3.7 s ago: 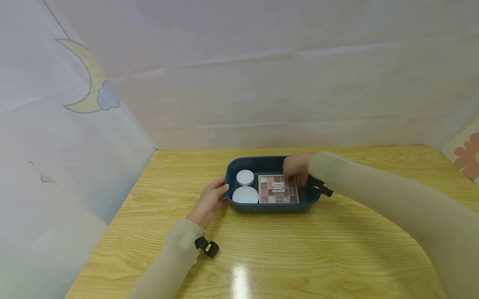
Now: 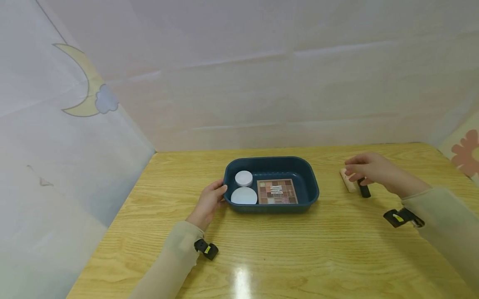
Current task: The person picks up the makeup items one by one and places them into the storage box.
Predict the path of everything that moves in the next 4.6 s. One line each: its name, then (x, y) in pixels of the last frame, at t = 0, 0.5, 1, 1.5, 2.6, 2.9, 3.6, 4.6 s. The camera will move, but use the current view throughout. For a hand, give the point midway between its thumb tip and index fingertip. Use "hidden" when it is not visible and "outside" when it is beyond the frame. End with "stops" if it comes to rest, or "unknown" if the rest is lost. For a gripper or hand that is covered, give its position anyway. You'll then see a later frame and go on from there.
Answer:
right hand: (352, 164) (358, 168) (358, 170) (357, 172) (348, 181) unknown

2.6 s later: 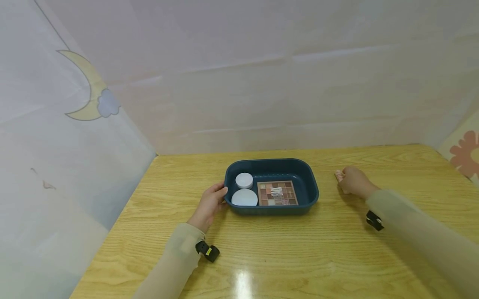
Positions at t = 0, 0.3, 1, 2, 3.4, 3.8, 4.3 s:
beige and pink concealer tube: (342, 180) (341, 180) (340, 179) (344, 176) (338, 174) (329, 172) (320, 169)

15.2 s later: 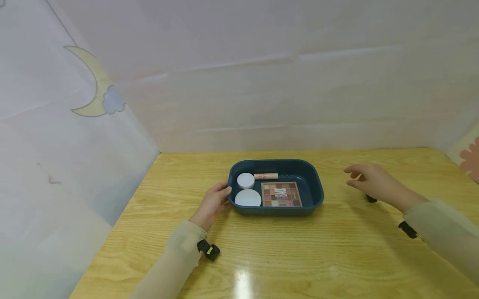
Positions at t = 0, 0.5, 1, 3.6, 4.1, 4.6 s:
right hand: (351, 177) (357, 179) (367, 177) unknown

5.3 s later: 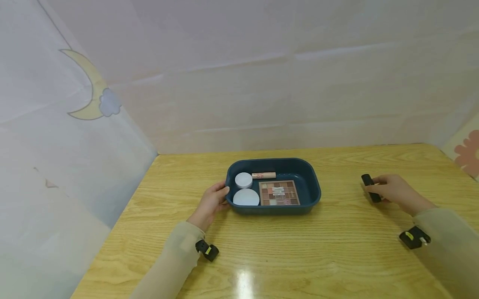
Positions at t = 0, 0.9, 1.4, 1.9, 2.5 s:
black lipstick tube: (371, 188) (366, 187) (365, 188) (364, 188) (359, 187)
right hand: (377, 184) (373, 183) (371, 184) (370, 184) (364, 182)

